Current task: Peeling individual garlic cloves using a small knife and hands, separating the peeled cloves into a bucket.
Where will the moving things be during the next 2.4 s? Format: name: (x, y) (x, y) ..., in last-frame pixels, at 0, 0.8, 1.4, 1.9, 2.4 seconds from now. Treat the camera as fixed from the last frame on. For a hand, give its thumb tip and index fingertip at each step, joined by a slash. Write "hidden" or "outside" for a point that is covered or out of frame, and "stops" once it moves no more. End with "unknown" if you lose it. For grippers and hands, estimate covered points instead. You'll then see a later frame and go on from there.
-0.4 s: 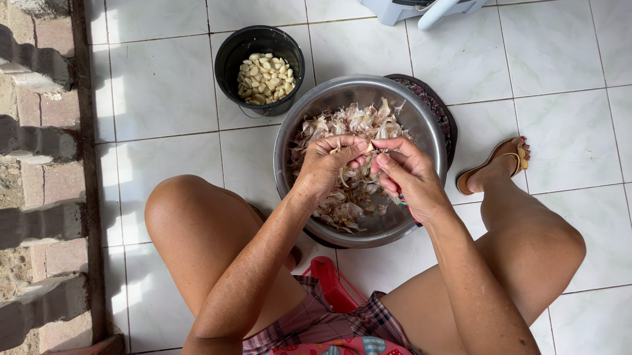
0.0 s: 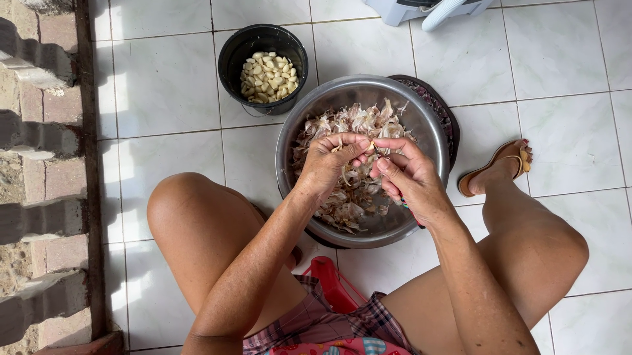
small red-handled knife: (398, 189) (398, 189) (423, 191) (384, 170) (389, 168)
garlic clove: (370, 147) (371, 147) (365, 141) (357, 157) (357, 155)
right hand: (381, 160)/(376, 144) (386, 156)/(378, 145) (405, 146)/(400, 125) (366, 170)/(366, 146) (370, 162)/(363, 150)

